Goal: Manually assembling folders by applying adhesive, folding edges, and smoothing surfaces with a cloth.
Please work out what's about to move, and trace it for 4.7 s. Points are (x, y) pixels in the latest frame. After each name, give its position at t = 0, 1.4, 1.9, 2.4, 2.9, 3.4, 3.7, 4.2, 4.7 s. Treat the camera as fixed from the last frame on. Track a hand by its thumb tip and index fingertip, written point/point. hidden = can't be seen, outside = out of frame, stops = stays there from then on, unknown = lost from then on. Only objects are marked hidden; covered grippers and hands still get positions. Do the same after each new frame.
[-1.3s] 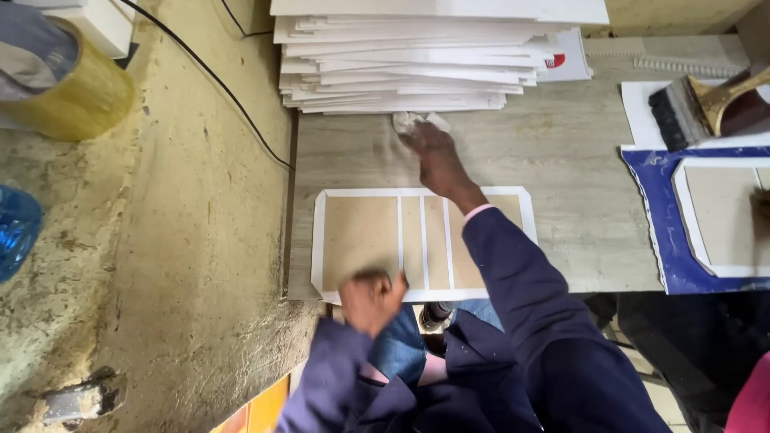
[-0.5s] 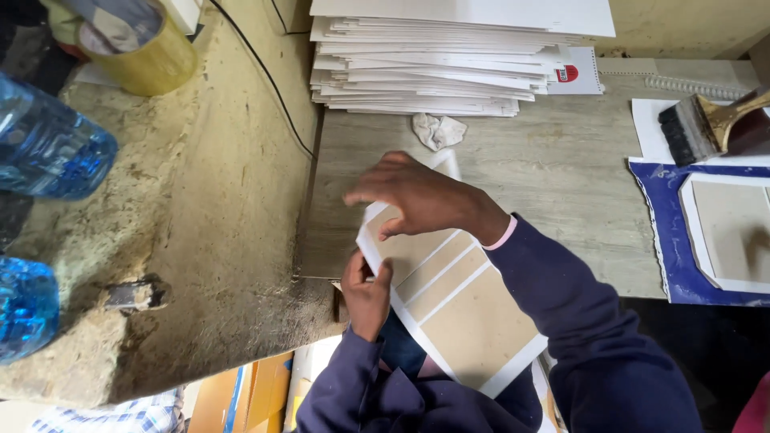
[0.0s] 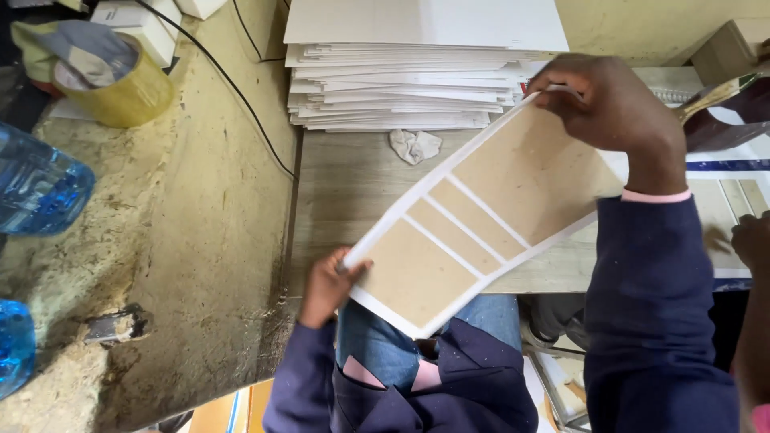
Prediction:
white paper-covered cardboard folder: (472, 216) (414, 232) stops
crumpled white cloth: (415, 146) (415, 146) (415, 146) (415, 146) (412, 182) (478, 166) (427, 178) (369, 176) (385, 154)
left hand: (367, 265)/(363, 256) (394, 206)/(398, 194) (392, 204)/(398, 196) (381, 208)/(367, 186) (370, 203)/(367, 190) (362, 202)/(364, 190) (362, 202)/(360, 186) (369, 211)/(367, 205) (371, 288)/(377, 312)
right hand: (537, 99)/(530, 94) (401, 205)/(424, 185) (420, 206)/(441, 192) (441, 177)/(452, 176) (427, 193)/(424, 193) (489, 182)/(483, 177) (438, 194)/(435, 192) (384, 187)/(381, 186) (399, 169)/(394, 143)

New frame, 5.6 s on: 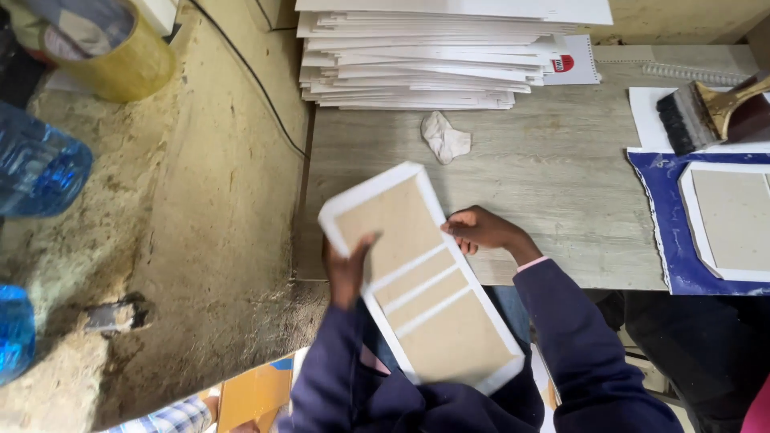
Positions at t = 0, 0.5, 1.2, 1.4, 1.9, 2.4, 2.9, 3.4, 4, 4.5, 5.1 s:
white paper-covered cardboard folder: (419, 286) (420, 257) (432, 261) (434, 262) (442, 269) (441, 268) (431, 270) stops
crumpled white cloth: (445, 137) (445, 137) (445, 137) (445, 137) (445, 137) (445, 137) (445, 137) (445, 137) (445, 137) (403, 162) (499, 128)
left hand: (379, 234)/(355, 219) (352, 167)/(365, 173) (380, 163)/(383, 158) (380, 164)/(381, 158) (380, 185)/(386, 176) (384, 178)/(389, 175) (379, 170)/(384, 169) (392, 191)/(392, 190) (395, 192)/(398, 182) (393, 194)/(400, 184) (361, 188)/(372, 183)
right hand: (448, 231)/(446, 235) (459, 155)/(454, 152) (489, 162)/(486, 163) (487, 161)/(485, 170) (491, 164)/(490, 172) (488, 161)/(488, 170) (471, 169)/(467, 169) (401, 196)/(410, 169) (416, 194)/(446, 175) (403, 180)/(405, 170) (395, 354)/(385, 342)

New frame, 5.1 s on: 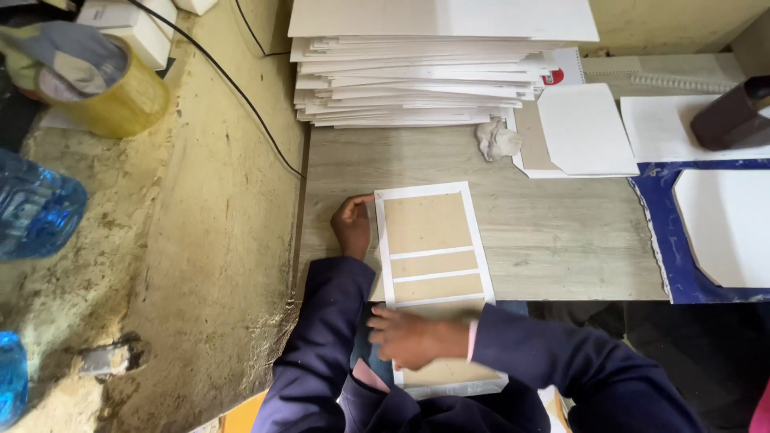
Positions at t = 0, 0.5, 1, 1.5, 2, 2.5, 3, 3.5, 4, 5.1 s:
white paper-covered cardboard folder: (436, 281) (398, 235) (426, 287) stops
crumpled white cloth: (496, 140) (496, 140) (496, 140) (496, 140) (496, 140) (496, 140) (496, 140) (496, 140) (496, 140) (473, 188)
left hand: (360, 203)/(371, 199) (350, 225)/(357, 217) (369, 208)/(380, 202) (366, 197)/(366, 189) (363, 199)/(362, 191) (360, 204)/(365, 199) (363, 193)/(366, 192) (389, 215)/(383, 214) (385, 212)/(385, 199) (386, 224)/(386, 212)
right hand: (398, 371)/(388, 358) (512, 247)/(504, 218) (467, 202)/(465, 207) (466, 185)/(467, 184) (471, 184)/(471, 198) (474, 185)/(474, 197) (465, 181)/(460, 187) (396, 214)/(401, 188) (415, 216)/(431, 184) (481, 198)/(481, 197)

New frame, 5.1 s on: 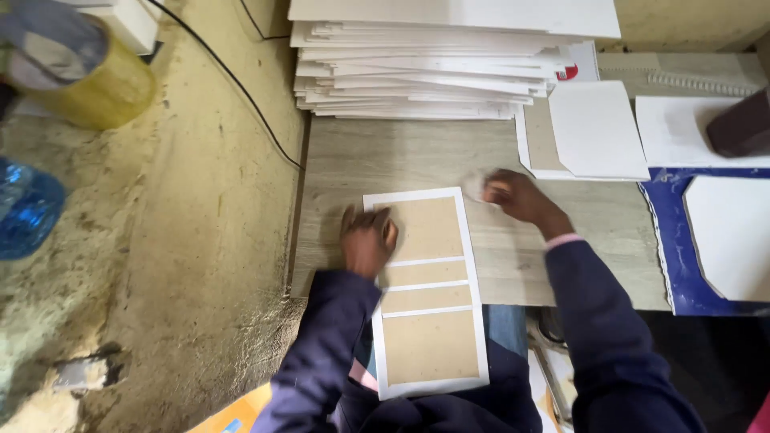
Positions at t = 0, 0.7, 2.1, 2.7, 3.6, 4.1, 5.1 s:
white paper-covered cardboard folder: (426, 289) (413, 249) (437, 203) (441, 205) stops
crumpled white cloth: (480, 189) (528, 203) (445, 177) (458, 170) (476, 182) (512, 183) (429, 203)
left hand: (389, 223)/(389, 211) (397, 250)/(390, 227) (426, 214)/(404, 185) (427, 216)/(407, 189) (432, 224)/(412, 192) (432, 223)/(412, 193) (410, 206)/(396, 185)
right hand: (487, 199)/(487, 197) (525, 213)/(531, 203) (447, 187)/(449, 189) (464, 181)/(462, 183) (485, 192)/(482, 193) (521, 195)/(519, 195) (440, 218)/(439, 218)

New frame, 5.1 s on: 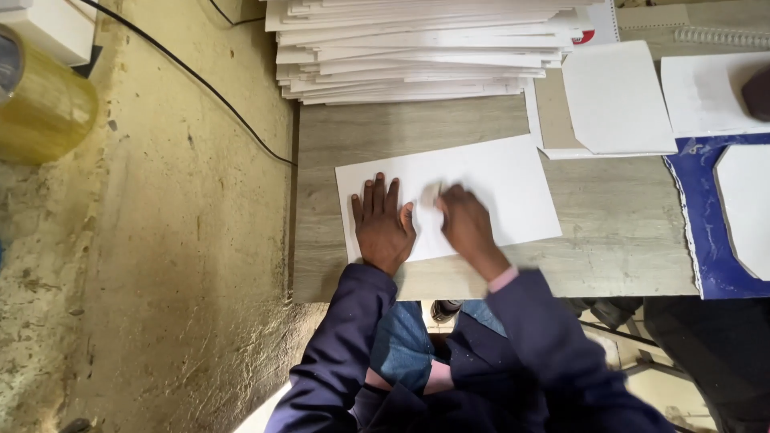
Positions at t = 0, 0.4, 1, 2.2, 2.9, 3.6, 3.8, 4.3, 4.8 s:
crumpled white cloth: (431, 196) (408, 166) (385, 208) (409, 232) (429, 198) (505, 143) (394, 235) (555, 186) (391, 243)
left hand: (410, 203)/(394, 179) (403, 207)/(395, 181) (369, 206)/(362, 178) (344, 201)/(353, 176) (360, 202)/(362, 176) (372, 208)/(372, 187) (365, 207)/(371, 186) (372, 214)/(372, 184) (369, 213)/(372, 184)
right hand: (443, 211)/(443, 210) (421, 171)/(418, 174) (400, 219)/(398, 219) (417, 249)/(413, 244) (445, 219)/(434, 209) (507, 153)/(512, 156) (411, 250)/(406, 247) (559, 197)/(555, 201) (400, 254)/(397, 258)

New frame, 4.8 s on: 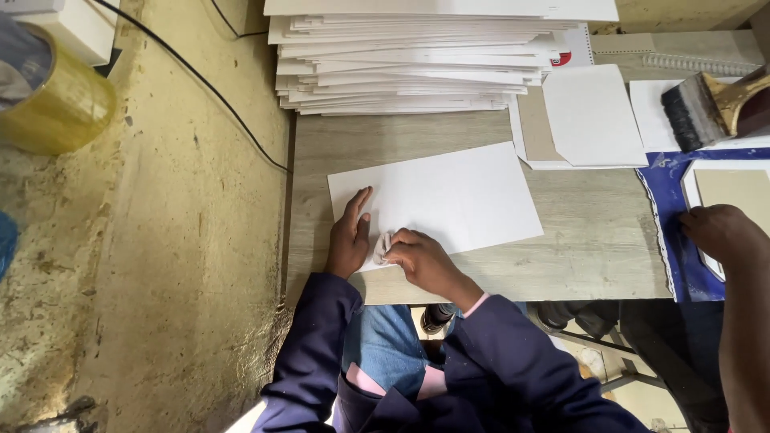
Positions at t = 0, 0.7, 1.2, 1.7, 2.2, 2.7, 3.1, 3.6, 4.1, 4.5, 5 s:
white paper-covered cardboard folder: (434, 207) (437, 208) (399, 222) (400, 221) (398, 226) (397, 226) (402, 228) (409, 218) (418, 219) (416, 216) (412, 212)
crumpled white cloth: (384, 247) (357, 264) (488, 243) (397, 170) (329, 175) (368, 161) (330, 261) (350, 233) (420, 206) (390, 240) (413, 225)
left hand: (363, 216)/(366, 189) (361, 207)/(369, 188) (478, 231)/(458, 199) (475, 242)/(466, 222) (425, 251)/(426, 216) (416, 240)/(421, 214) (313, 218)/(298, 194) (327, 234)/(305, 212) (348, 242)/(318, 222) (370, 241)/(326, 220) (367, 238)/(324, 220)
right hand: (392, 257)/(389, 261) (366, 268)/(364, 270) (499, 261)/(495, 260) (407, 181)/(401, 181) (341, 183)/(336, 186) (377, 170)/(378, 170) (337, 275)/(337, 279) (358, 241)/(360, 244) (423, 209)/(426, 212) (402, 254)/(399, 257) (422, 245)/(421, 245)

